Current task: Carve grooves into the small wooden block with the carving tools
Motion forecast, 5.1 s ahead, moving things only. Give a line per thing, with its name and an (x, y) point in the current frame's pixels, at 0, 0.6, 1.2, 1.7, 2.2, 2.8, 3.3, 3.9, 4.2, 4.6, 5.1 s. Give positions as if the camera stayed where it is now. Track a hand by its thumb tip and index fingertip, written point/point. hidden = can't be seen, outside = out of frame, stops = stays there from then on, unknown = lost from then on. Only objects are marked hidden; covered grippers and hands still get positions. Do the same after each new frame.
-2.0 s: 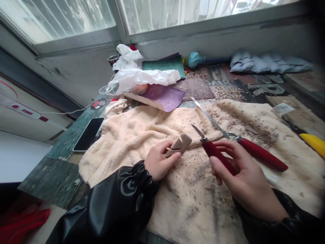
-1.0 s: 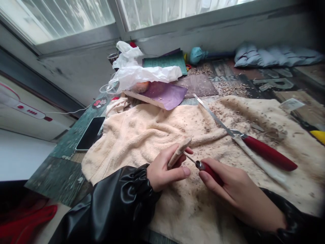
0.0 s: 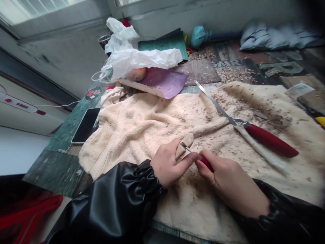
small grooved wooden block: (183, 146) (182, 145) (177, 141) (177, 141) (179, 143) (183, 145) (180, 143) (181, 144) (182, 144) (182, 145) (183, 147)
left hand: (198, 154)/(184, 157) (195, 150)/(182, 154) (200, 153)/(182, 151) (196, 150)/(181, 150) (199, 153)/(183, 152) (199, 155)/(185, 154) (197, 151)/(182, 150) (197, 153)/(177, 145) (197, 156)/(177, 146) (197, 157)/(176, 149) (199, 160)/(177, 153)
right hand: (196, 160)/(203, 169) (193, 159)/(201, 166) (198, 161)/(207, 169) (199, 161)/(209, 171) (198, 162)/(208, 170) (197, 162)/(206, 172) (197, 162)/(209, 174) stops

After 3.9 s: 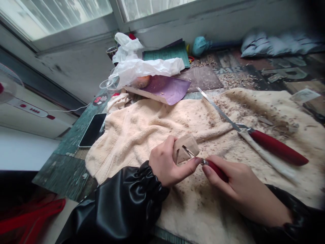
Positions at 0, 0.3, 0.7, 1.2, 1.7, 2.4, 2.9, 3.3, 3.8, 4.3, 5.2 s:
small grooved wooden block: (184, 149) (185, 150) (185, 150) (186, 153) (185, 151) (182, 137) (186, 140) (188, 142) (188, 141) (186, 142) (189, 145)
short red-handled carving knife: (211, 166) (211, 167) (211, 168) (209, 167) (210, 166) (219, 158) (212, 156) (208, 158) (201, 155) (210, 152) (215, 159)
left hand: (200, 159)/(180, 150) (201, 162)/(180, 151) (200, 162)/(179, 154) (202, 166)/(181, 158) (204, 163)/(186, 158) (186, 142)/(185, 139) (183, 147)/(184, 142) (184, 147)/(186, 142) (183, 147)/(184, 143) (183, 146)/(182, 143) (185, 153)/(185, 145)
right hand: (201, 169)/(215, 181) (201, 168)/(213, 180) (201, 171)/(213, 182) (200, 170)/(213, 180) (202, 170)/(211, 177) (210, 160)/(217, 156) (210, 160)/(205, 157) (207, 162)/(208, 167) (203, 160)/(206, 166) (207, 156)/(208, 159) (209, 162)/(211, 167)

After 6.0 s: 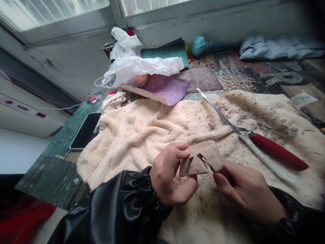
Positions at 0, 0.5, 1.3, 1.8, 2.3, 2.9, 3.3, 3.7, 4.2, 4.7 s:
small grooved wooden block: (200, 159) (198, 154) (190, 152) (222, 220) (219, 198) (186, 149) (187, 150) (192, 155) (188, 152) (190, 152)
short red-handled carving knife: (222, 172) (221, 166) (227, 176) (276, 179) (257, 166) (220, 166) stops
left hand: (191, 175)/(189, 158) (197, 172)/(188, 154) (202, 168)/(182, 135) outside/(213, 152) (218, 239)/(231, 172) (197, 155)/(199, 157) (196, 157)/(201, 159) (196, 167)/(196, 142) (191, 162)/(189, 139) (200, 163)/(194, 140)
right hand: (212, 175)/(216, 179) (213, 172)/(218, 174) (219, 184)/(212, 175) (248, 185)/(227, 168) (237, 166)/(222, 149) (213, 169)/(214, 173) (213, 170)/(216, 175) (212, 172)/(212, 176) (213, 172)/(210, 172) (213, 173)/(212, 172)

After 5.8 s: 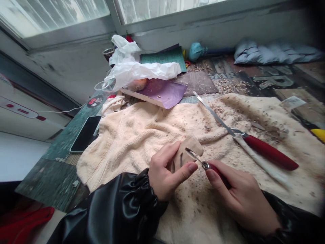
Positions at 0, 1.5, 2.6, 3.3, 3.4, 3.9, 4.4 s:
short red-handled carving knife: (211, 169) (209, 167) (211, 168) (210, 178) (210, 177) (212, 171) (209, 170)
left hand: (197, 164)/(190, 145) (197, 161)/(189, 147) (197, 161)/(192, 149) (200, 167)/(194, 158) (201, 169)/(195, 158) (198, 164)/(195, 153) (201, 165)/(196, 156)
right hand: (207, 173)/(208, 179) (206, 170)/(209, 181) (206, 171)/(211, 182) (206, 170)/(220, 198) (208, 170)/(222, 200) (207, 175)/(213, 188) (205, 173)/(211, 189)

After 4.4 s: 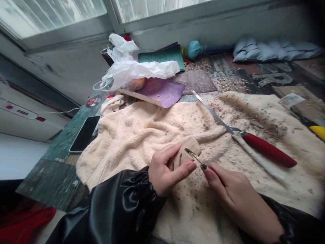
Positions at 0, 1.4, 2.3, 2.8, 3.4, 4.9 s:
small grooved wooden block: (184, 154) (185, 156) (183, 155) (186, 155) (185, 152) (175, 158)
short red-handled carving knife: (208, 169) (205, 170) (210, 172) (214, 171) (210, 165) (216, 160)
left hand: (199, 163)/(194, 155) (200, 166)/(196, 158) (198, 166)/(197, 156) (199, 164)/(194, 164) (195, 159)/(191, 158) (174, 141)/(189, 144)
right hand: (203, 171)/(210, 187) (203, 173)/(209, 189) (205, 177)/(217, 192) (204, 171)/(218, 187) (201, 165)/(213, 180) (210, 162)/(210, 165)

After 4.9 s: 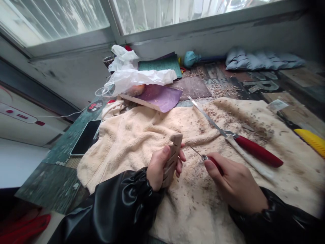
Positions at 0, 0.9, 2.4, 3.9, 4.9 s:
small grooved wooden block: (172, 159) (176, 154) (187, 147) (179, 145) (179, 146)
short red-handled carving knife: (210, 161) (228, 150) (238, 153) (202, 155) (200, 153)
left hand: (170, 143)/(185, 146) (174, 146)/(173, 141) (188, 160)/(178, 139) (176, 149)/(178, 146) (182, 150)/(180, 148)
right hand: (204, 162)/(205, 166) (217, 152)/(214, 149) (207, 159)/(214, 156) (200, 159)/(195, 150) (197, 157)/(201, 156)

